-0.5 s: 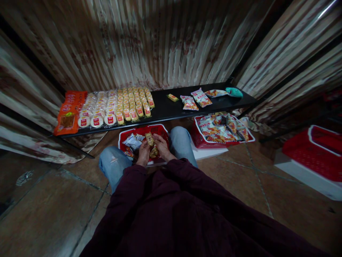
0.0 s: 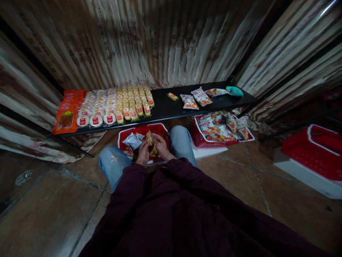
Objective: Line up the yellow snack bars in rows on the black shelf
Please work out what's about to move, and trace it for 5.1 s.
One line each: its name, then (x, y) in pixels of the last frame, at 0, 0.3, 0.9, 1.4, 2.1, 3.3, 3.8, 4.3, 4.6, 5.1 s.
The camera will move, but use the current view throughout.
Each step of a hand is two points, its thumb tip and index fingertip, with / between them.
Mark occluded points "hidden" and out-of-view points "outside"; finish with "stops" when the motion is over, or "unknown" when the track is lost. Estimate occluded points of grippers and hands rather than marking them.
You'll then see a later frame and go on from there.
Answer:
yellow snack bar with red label: (150, 137) (148, 138) (148, 139) (149, 138) (151, 138) (155, 125) (155, 116) (154, 112) (154, 109) (152, 109)
left hand: (151, 142)/(150, 140) (150, 142)/(149, 142) (150, 143)/(149, 142) (150, 144)/(148, 139) (152, 145)/(150, 139) (154, 130)/(154, 123) (156, 120)/(156, 112) (156, 114)/(156, 108) (157, 112)/(157, 106) (157, 110)/(158, 107)
right hand: (152, 139)/(152, 136) (152, 140)/(151, 136) (151, 143)/(147, 140) (152, 141)/(151, 139) (151, 140)/(151, 139) (159, 126)/(157, 122) (160, 116)/(159, 112) (159, 111)/(159, 108) (158, 109)/(157, 105) (156, 108)/(155, 104)

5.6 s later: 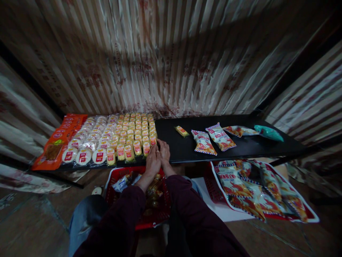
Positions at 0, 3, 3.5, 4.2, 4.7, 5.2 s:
yellow snack bar with red label: hidden hidden hidden (145, 193) (142, 198) (143, 200)
left hand: (157, 151)/(158, 145) (146, 189)/(145, 182) unknown

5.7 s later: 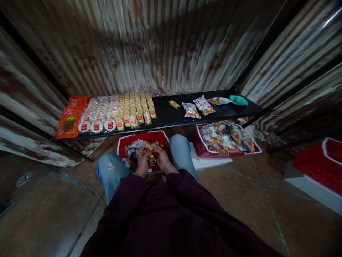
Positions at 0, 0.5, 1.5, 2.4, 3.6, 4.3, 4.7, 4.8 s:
yellow snack bar with red label: (149, 147) (147, 146) (146, 149) (145, 148) (152, 141) (156, 124) (156, 116) (156, 116)
left hand: (150, 152)/(146, 146) (148, 151)/(144, 146) (146, 153)/(145, 147) (144, 152)/(143, 148) (150, 150)/(151, 143) (153, 131)/(154, 124) (155, 123)/(156, 116) (155, 122)/(156, 115)
right hand: (154, 149)/(152, 146) (153, 147)/(151, 144) (151, 147)/(149, 145) (149, 151)/(147, 148) (155, 145)/(154, 142) (158, 128)/(158, 124) (159, 120)/(158, 117) (159, 119)/(158, 116)

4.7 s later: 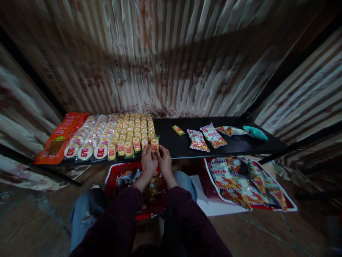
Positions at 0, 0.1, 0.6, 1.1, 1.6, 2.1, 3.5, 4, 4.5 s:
left hand: (152, 155)/(154, 146) (152, 154)/(155, 145) (152, 153)/(153, 143) (152, 154)/(155, 147) (154, 153)/(157, 143) (154, 145)/(155, 135) stops
right hand: (158, 151)/(157, 146) (158, 150)/(157, 145) (156, 149)/(156, 143) (156, 149)/(156, 144) (162, 140)/(160, 137) (158, 127)/(155, 126) unknown

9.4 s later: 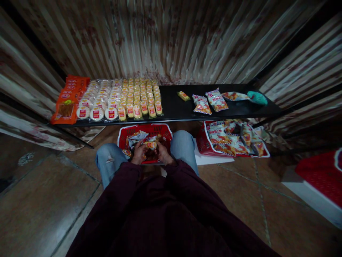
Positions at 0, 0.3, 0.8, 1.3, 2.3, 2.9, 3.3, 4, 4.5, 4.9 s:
left hand: (147, 145)/(144, 140) (149, 146)/(148, 142) (152, 144)/(150, 144) (153, 144)/(149, 143) (151, 145)/(150, 142) (150, 149)/(149, 143) (149, 149)/(149, 144) (151, 147)/(149, 142) (151, 149)/(150, 143) (152, 150)/(152, 144)
right hand: (157, 142)/(155, 146) (158, 138)/(156, 143) (156, 140)/(156, 139) (157, 142)/(157, 143) (157, 144)/(156, 141) (154, 146)/(153, 143) (153, 146)/(152, 144) (152, 147)/(152, 145) (150, 149)/(149, 148) (154, 148)/(154, 143)

